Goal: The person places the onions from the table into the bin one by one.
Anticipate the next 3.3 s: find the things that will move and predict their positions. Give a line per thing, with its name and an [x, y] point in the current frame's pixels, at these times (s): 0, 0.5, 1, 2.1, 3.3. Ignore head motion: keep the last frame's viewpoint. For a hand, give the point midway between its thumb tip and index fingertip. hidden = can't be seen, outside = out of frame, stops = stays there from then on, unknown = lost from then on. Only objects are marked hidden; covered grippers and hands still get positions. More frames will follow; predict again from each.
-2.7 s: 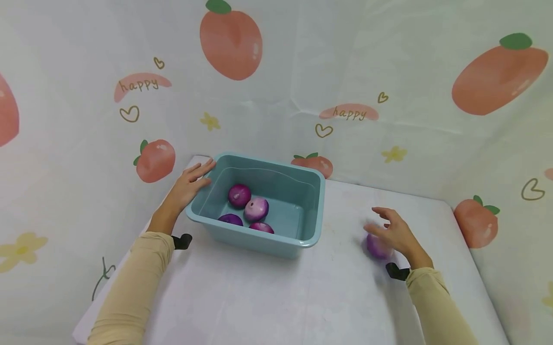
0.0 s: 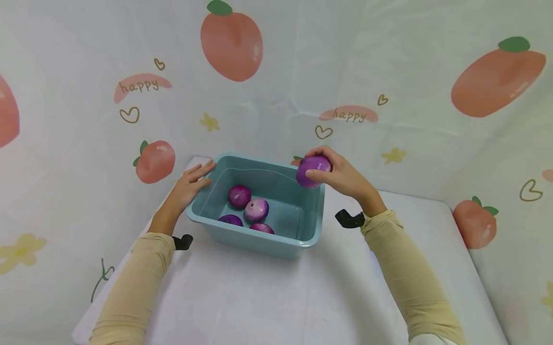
purple onion: [314, 172] [265, 163] [248, 181] [275, 198] [290, 215]
right hand: [305, 165] [257, 157] [236, 178] [263, 199] [264, 189]

